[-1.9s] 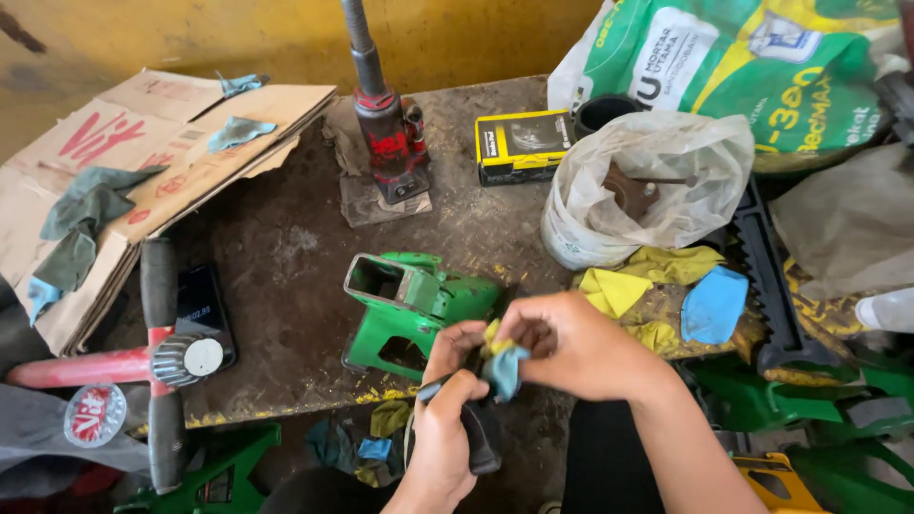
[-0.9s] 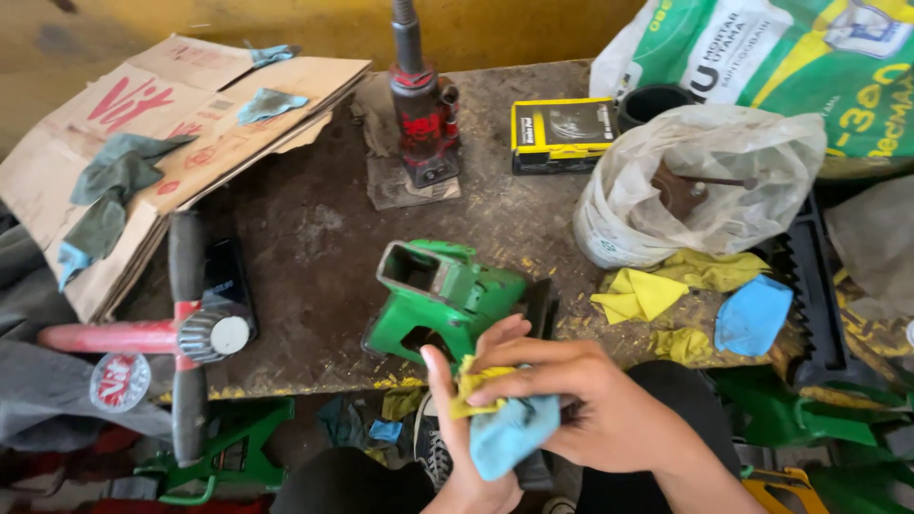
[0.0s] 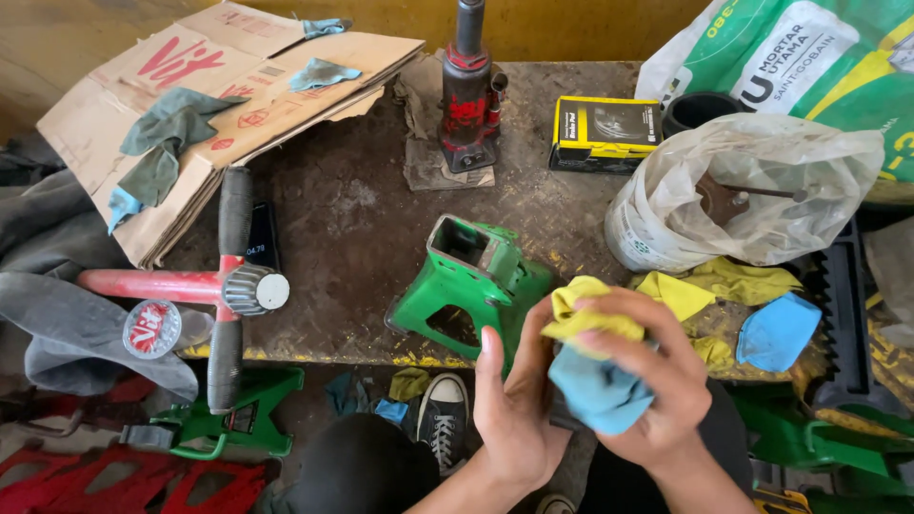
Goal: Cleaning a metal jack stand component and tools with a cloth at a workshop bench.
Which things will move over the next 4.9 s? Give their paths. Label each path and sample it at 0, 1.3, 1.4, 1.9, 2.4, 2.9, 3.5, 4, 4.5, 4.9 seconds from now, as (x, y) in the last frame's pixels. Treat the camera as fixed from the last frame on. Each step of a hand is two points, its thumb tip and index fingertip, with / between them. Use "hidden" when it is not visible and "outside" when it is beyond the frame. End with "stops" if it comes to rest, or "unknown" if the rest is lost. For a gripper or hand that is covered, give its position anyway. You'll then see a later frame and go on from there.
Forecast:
black toothed jack stand ratchet bar: (566, 391) (529, 306) (523, 303) (554, 327) (595, 359) (613, 389) (644, 372) (635, 365) (615, 368) (650, 366)
bunched blue and yellow cloth: (594, 360) (572, 344) (567, 342) (571, 371) (601, 370) (609, 354) (695, 342) (679, 352) (666, 365) (695, 339)
left hand: (481, 333)/(573, 290) (562, 353)/(547, 293) (559, 345)/(550, 284) (520, 342)/(572, 294) (516, 333)/(601, 301) (622, 424)/(606, 314) (694, 419)/(640, 322) (653, 388)/(593, 313) (640, 378)/(592, 308) (700, 424)/(651, 318)
right hand: (571, 361)/(585, 328) (587, 368)/(586, 340) (599, 396)/(582, 328) (589, 384)/(561, 347) (587, 369)/(601, 358) (633, 355)/(594, 340) (740, 339)/(692, 349) (778, 345)/(650, 342) (760, 346)/(659, 365) (765, 312)/(704, 336)

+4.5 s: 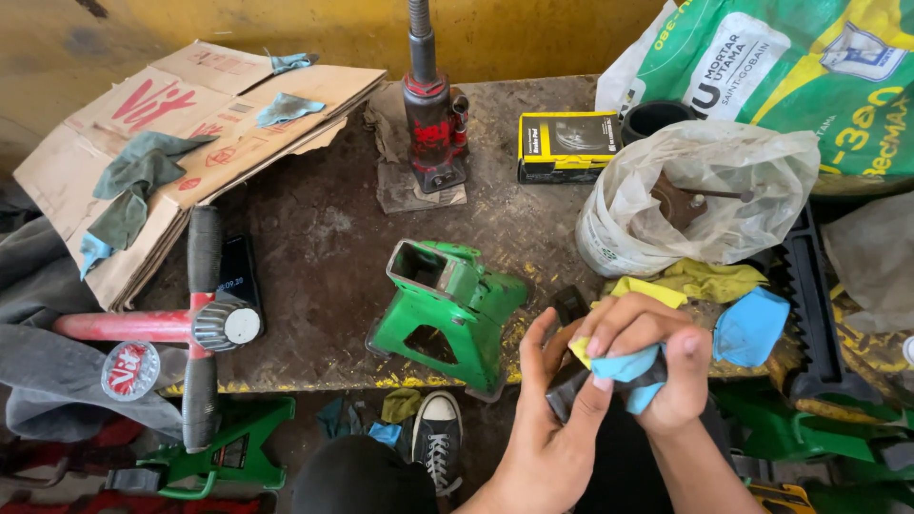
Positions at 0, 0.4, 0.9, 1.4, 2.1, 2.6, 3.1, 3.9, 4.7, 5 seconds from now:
black toothed jack stand ratchet bar: (578, 371) (609, 366) (605, 372) (550, 366) (603, 356) (640, 367) (600, 375) (575, 376) (570, 393) (554, 418)
bunched blue and yellow cloth: (621, 364) (649, 336) (608, 323) (567, 344) (670, 329) (696, 332) (615, 339) (580, 336) (623, 327) (596, 377)
left hand: (601, 379)/(554, 314) (656, 419)/(608, 319) (669, 455)/(555, 337) (572, 439)/(517, 326) (634, 391)/(609, 342) (666, 472)/(653, 375) (600, 432)/(570, 309) (582, 433)/(555, 310) (542, 405)/(558, 339) (570, 433)/(544, 328)
right hand: (701, 337)/(618, 365) (708, 304)/(658, 332) (634, 314)/(609, 303) (608, 373)/(556, 325) (769, 319)/(680, 333) (777, 305)/(716, 337) (643, 338)/(594, 310) (589, 328)/(576, 319) (639, 277)/(614, 272) (580, 343)/(574, 320)

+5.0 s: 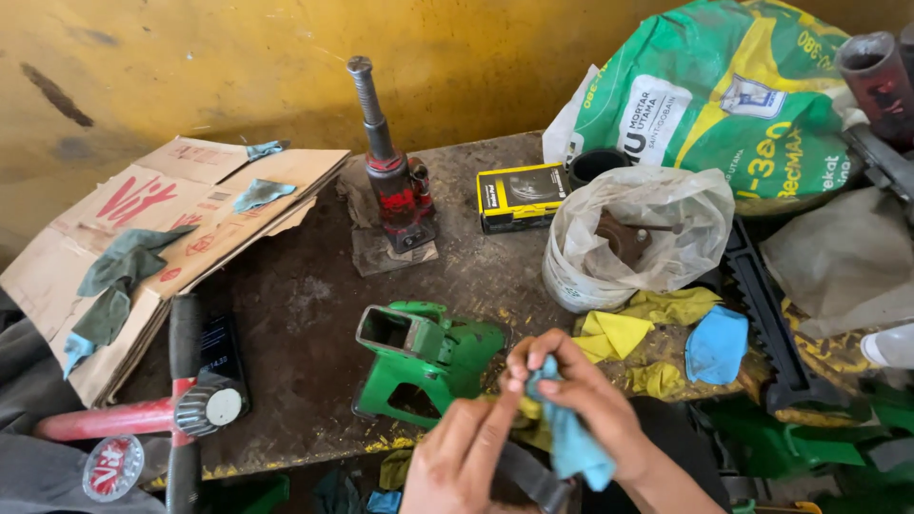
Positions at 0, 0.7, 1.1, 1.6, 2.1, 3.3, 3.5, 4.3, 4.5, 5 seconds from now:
black toothed jack stand ratchet bar: (526, 468) (522, 473) (510, 462) (507, 435) (515, 441) (523, 439) (525, 447) (523, 452) (527, 450) (513, 447)
bunched blue and yellow cloth: (560, 423) (534, 440) (522, 417) (520, 389) (539, 348) (517, 358) (530, 336) (523, 357) (519, 353) (536, 326)
left hand: (544, 481)/(507, 381) (522, 468)/(516, 390) (556, 492)/(491, 386) (538, 475)/(472, 373) (569, 477)/(465, 383) (555, 485)/(502, 397) (561, 495)/(517, 407) (555, 498)/(515, 403) (559, 501)/(522, 402) (582, 487)/(455, 393)
right hand: (541, 391)/(535, 369) (514, 394)/(524, 399) (497, 372)/(505, 371) (503, 358)/(507, 344) (539, 314)/(571, 326) (539, 363)/(536, 348) (544, 344)/(542, 331) (548, 373)/(535, 350) (549, 364)/(530, 349) (550, 342)/(549, 328)

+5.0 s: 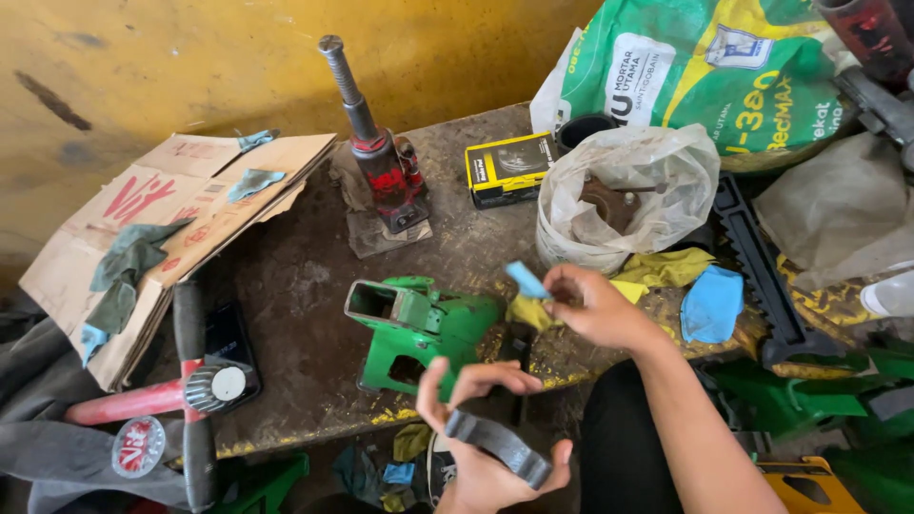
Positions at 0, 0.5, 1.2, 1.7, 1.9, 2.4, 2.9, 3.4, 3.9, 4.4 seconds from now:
black toothed jack stand ratchet bar: (503, 408) (487, 467) (323, 448) (302, 454) (297, 460) (296, 508) (363, 502) outside (298, 484) (343, 444)
bunched blue and yellow cloth: (531, 296) (517, 325) (483, 401) (480, 345) (478, 349) (499, 373) (476, 390) (489, 377) (468, 385) (464, 405)
left hand: (570, 444)/(445, 359) (389, 495)/(396, 440) (188, 480)/(204, 413) outside/(207, 424) (171, 490)/(204, 443) outside/(285, 473) outside/(384, 501) outside/(336, 459) outside/(240, 424) outside/(274, 386)
right hand: (546, 311)/(545, 297) (537, 329)/(517, 306) (463, 366)/(469, 400) (479, 324)/(481, 334) (475, 337)/(477, 340) (496, 356)/(522, 379) (470, 366)/(489, 411) (475, 363)/(500, 380) (477, 381)/(468, 394) (441, 453)/(457, 404)

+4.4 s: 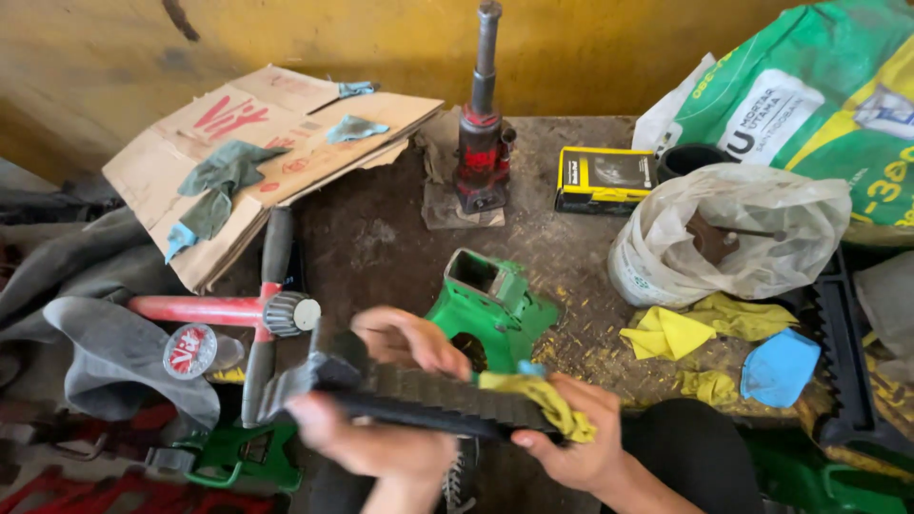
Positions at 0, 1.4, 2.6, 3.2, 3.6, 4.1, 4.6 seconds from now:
black toothed jack stand ratchet bar: (436, 400) (449, 412) (444, 406) (434, 394) (438, 392) (429, 387) (423, 383)
bunched blue and yellow cloth: (543, 394) (571, 455) (566, 397) (540, 424) (544, 400) (528, 458) (519, 441)
left hand: (285, 424)/(392, 326) (304, 333)/(397, 345) (337, 321)/(415, 341) (344, 315)/(413, 337) (354, 316)/(424, 338) (345, 319)/(415, 336) (343, 321)/(414, 334)
right hand: (514, 435)/(533, 392) (545, 484)/(547, 479) (544, 429)/(550, 386) (506, 465)/(521, 422) (512, 425)/(531, 392) (537, 496)/(506, 443) (509, 466)/(509, 417)

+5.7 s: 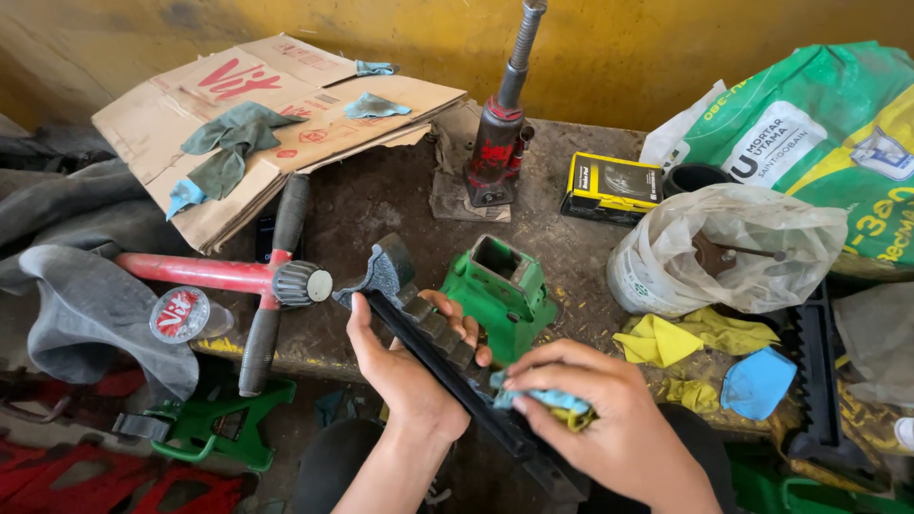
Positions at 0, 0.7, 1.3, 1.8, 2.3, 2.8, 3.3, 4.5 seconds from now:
black toothed jack stand ratchet bar: (448, 366) (447, 365) (455, 371) (457, 370) (481, 386) (495, 387) (511, 397) (527, 397)
bunched blue and yellow cloth: (547, 401) (529, 404) (526, 408) (521, 395) (541, 377) (546, 382) (568, 368) (605, 338)
left hand: (351, 300)/(436, 313) (354, 303)/(445, 310) (369, 303)/(452, 311) (377, 317)/(463, 312) (401, 320)/(489, 317) (425, 329)/(502, 314) (438, 330)/(518, 322) (475, 327)/(542, 334)
right hand: (519, 406)/(514, 386) (506, 415)/(500, 397) (502, 416)/(501, 398) (496, 406)/(498, 381) (511, 373)/(526, 360) (520, 388)/(533, 372) (537, 366)/(556, 354) (596, 352)/(621, 350)

